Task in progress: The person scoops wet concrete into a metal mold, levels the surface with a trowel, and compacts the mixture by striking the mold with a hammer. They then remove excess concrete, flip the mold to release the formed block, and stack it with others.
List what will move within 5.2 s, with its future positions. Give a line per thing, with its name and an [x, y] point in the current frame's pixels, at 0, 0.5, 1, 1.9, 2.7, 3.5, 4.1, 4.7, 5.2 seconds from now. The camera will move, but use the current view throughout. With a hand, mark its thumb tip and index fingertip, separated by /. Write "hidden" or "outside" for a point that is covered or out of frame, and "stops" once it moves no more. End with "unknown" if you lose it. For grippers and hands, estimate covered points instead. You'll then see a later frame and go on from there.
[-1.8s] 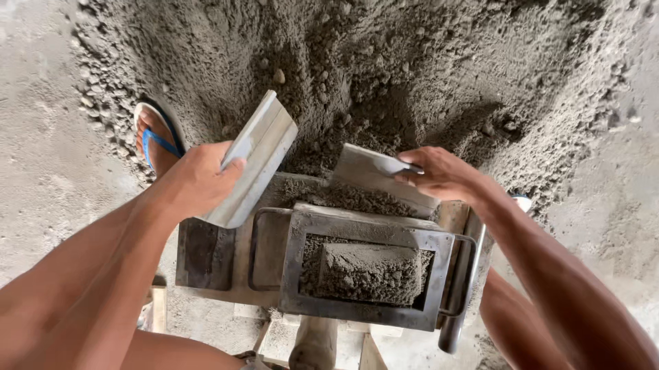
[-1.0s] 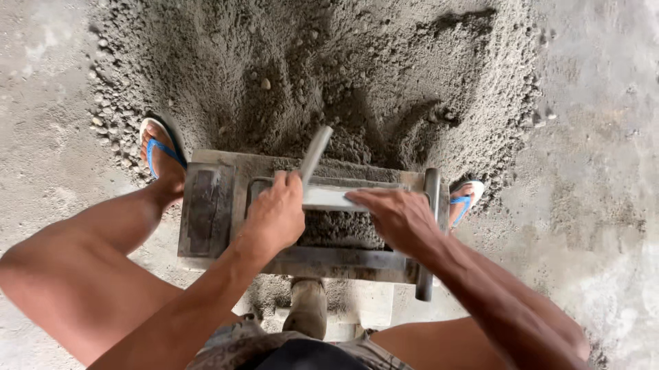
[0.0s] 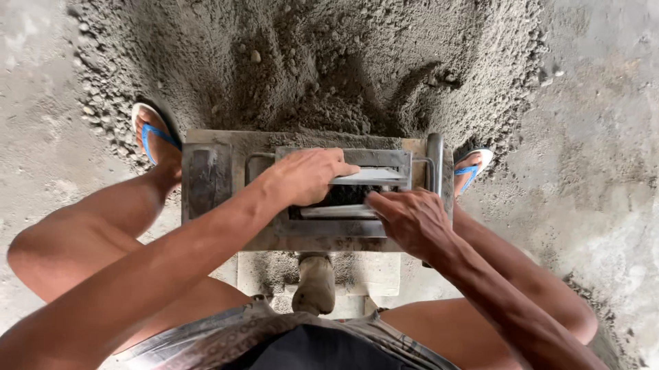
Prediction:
metal scoop plate: [355, 176] [248, 128] [327, 73] stops
metal scoop plate: [342, 212] [439, 149] [400, 72] stops
metal pipe: [435, 190] [435, 190] [435, 190] [435, 190] [435, 190] [430, 196] [480, 188] [406, 213] [413, 205]
wooden press block with handle: [156, 293] [156, 293] [156, 293] [156, 293] [60, 263] [357, 179] [354, 188] [339, 188] [338, 185]
left hand: [321, 183]/[351, 178] [245, 148]/[236, 138] [300, 79]/[292, 92] [96, 197]/[105, 194] [71, 267]/[58, 255] [401, 206]/[379, 173] [389, 207]/[377, 184] [313, 224]/[313, 161] [310, 224]/[311, 162]
right hand: [385, 216]/[381, 217] [436, 181]/[437, 189] [423, 104]/[426, 114] [162, 150]/[171, 149] [13, 227]/[1, 217] [422, 185]/[440, 182] [485, 164]/[475, 172] [393, 198]/[389, 219] [366, 209]/[353, 238]

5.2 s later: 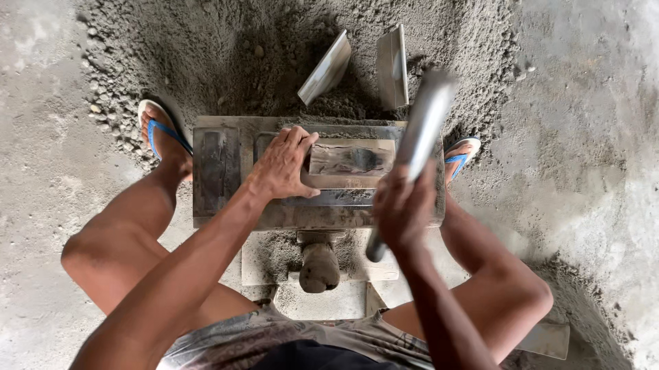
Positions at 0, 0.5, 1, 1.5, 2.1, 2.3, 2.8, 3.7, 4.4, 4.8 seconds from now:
metal pipe: [412, 164] [367, 203] [382, 186] [379, 205] [383, 173] [375, 198] [409, 202] [408, 194] stops
wooden press block with handle: [342, 163] [340, 165] [341, 167] [338, 168] [334, 167] [336, 161] [337, 164] [304, 140] [162, 296] [182, 282]
left hand: [317, 200]/[316, 143] [318, 199]/[316, 144] [314, 205]/[316, 147] [317, 202]/[315, 147] [318, 204]/[315, 147] [312, 203]/[314, 148] [364, 196]/[354, 156] [328, 162]/[313, 132] [159, 303]/[136, 291] [96, 157]/[81, 139]
right hand: [371, 171]/[360, 201] [369, 178]/[357, 208] [358, 179]/[353, 199] [376, 167]/[367, 197] [378, 177]/[376, 190] [375, 179]/[360, 209] [410, 179]/[394, 208] [347, 152]/[332, 128] [135, 294]/[124, 275] [91, 202]/[73, 185]

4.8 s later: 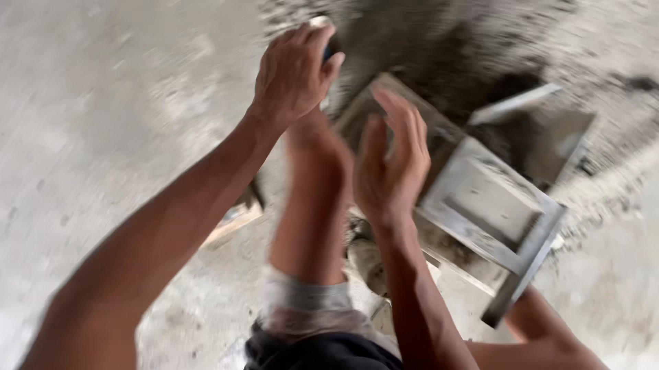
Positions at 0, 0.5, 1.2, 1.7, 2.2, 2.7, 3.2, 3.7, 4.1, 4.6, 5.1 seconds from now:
flat metal trowel: outside outside outside outside outside outside outside [611, 304] outside [561, 234] [574, 225]
left hand: [339, 70]/[337, 45] [510, 227]/[531, 203] [650, 353]/outside outside outside outside [636, 295]/[633, 281] [503, 186]/[509, 165] [477, 136]/[488, 114] [501, 180]/[510, 159] [506, 178]/[509, 157]
right hand: [384, 131]/[377, 104] [534, 216]/[544, 200] outside outside outside outside outside [545, 292]/[556, 292] [634, 257]/outside [520, 227]/[569, 228] [540, 228]/[582, 217]

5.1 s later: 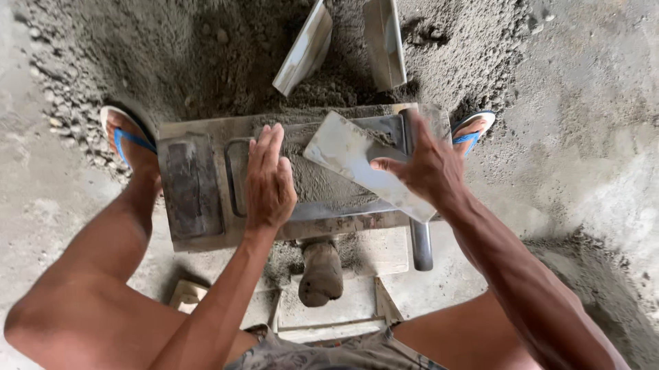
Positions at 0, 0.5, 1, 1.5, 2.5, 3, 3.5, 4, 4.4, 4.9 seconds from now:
flat metal trowel: [369, 166] [349, 145] [318, 170] [335, 183] [408, 157] [335, 171] [367, 170] [385, 145] [499, 161] [617, 327]
left hand: [283, 167]/[284, 136] [277, 169]/[281, 136] [213, 186]/[219, 149] [252, 175]/[255, 140] [272, 173]/[275, 136] [241, 182]/[244, 144] [271, 179]/[270, 142] [276, 177]/[279, 140] [366, 171]/[373, 136] [637, 293]/[624, 294]
right hand: [376, 170]/[415, 122] [376, 137]/[377, 131] [316, 183]/[337, 184] [338, 200]/[365, 172] [410, 172]/[425, 158] [342, 186]/[362, 187] [371, 190]/[389, 181] [407, 156]/[425, 153] [518, 190]/[525, 193] outside

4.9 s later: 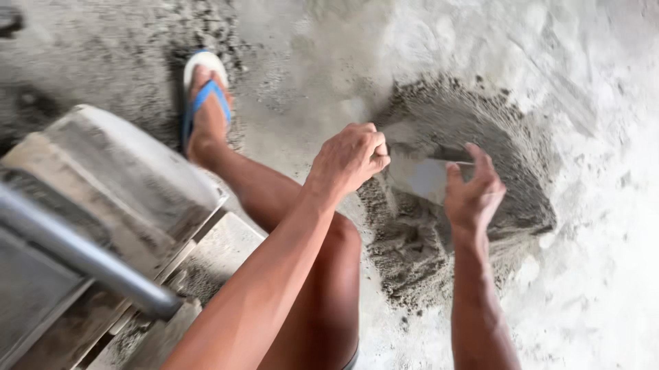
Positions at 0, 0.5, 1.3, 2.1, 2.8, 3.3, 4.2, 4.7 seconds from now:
metal pipe: [82, 252] [82, 252] [82, 252] [85, 255] [87, 276] outside outside outside
flat metal trowel: [427, 177] [413, 197] stops
left hand: [382, 157]/[372, 168] [203, 176]/[209, 190] outside outside outside outside outside outside
right hand: [452, 170]/[466, 150] [297, 138]/[296, 140] outside [52, 251]/[89, 239] [64, 267]/[85, 233] outside outside outside

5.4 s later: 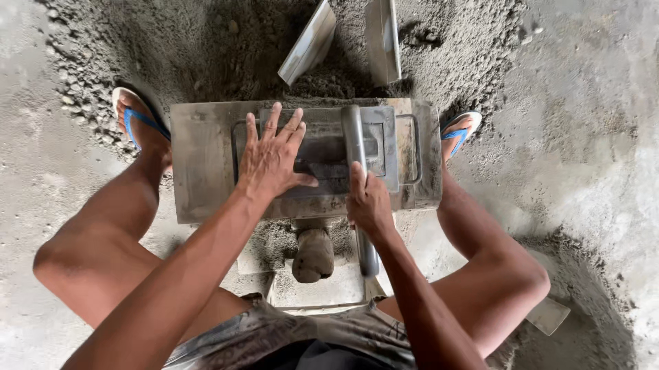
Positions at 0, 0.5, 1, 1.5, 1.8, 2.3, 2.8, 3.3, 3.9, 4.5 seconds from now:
rectangular metal mold with handles: [327, 152] [327, 152] [327, 152] [327, 152] [327, 152] [326, 159] [322, 212] [332, 280] [326, 255] [331, 245]
metal pipe: [360, 190] [344, 185] [344, 191] [342, 190] [405, 192] [421, 159] stops
dark metal press plate: [327, 150] [326, 153] [326, 154] [326, 152] [328, 154] [328, 154] [320, 213] [332, 286] [335, 319] [329, 277]
left hand: [321, 192]/[301, 135] [313, 196]/[298, 138] [310, 194]/[298, 138] [315, 191]/[299, 135] [300, 151]/[272, 120] [246, 122]/[246, 133] [282, 141]/[273, 149] [244, 255]/[250, 271] [269, 258]/[266, 256] [347, 306]/[335, 269]
right hand: [358, 173]/[353, 198] [330, 162]/[329, 189] [335, 174]/[332, 200] [335, 176]/[335, 200] [402, 167]/[389, 191] [420, 158]/[430, 160] [406, 225]/[393, 228] [401, 244]/[381, 252] [397, 252]/[402, 253] [387, 292]/[384, 274]

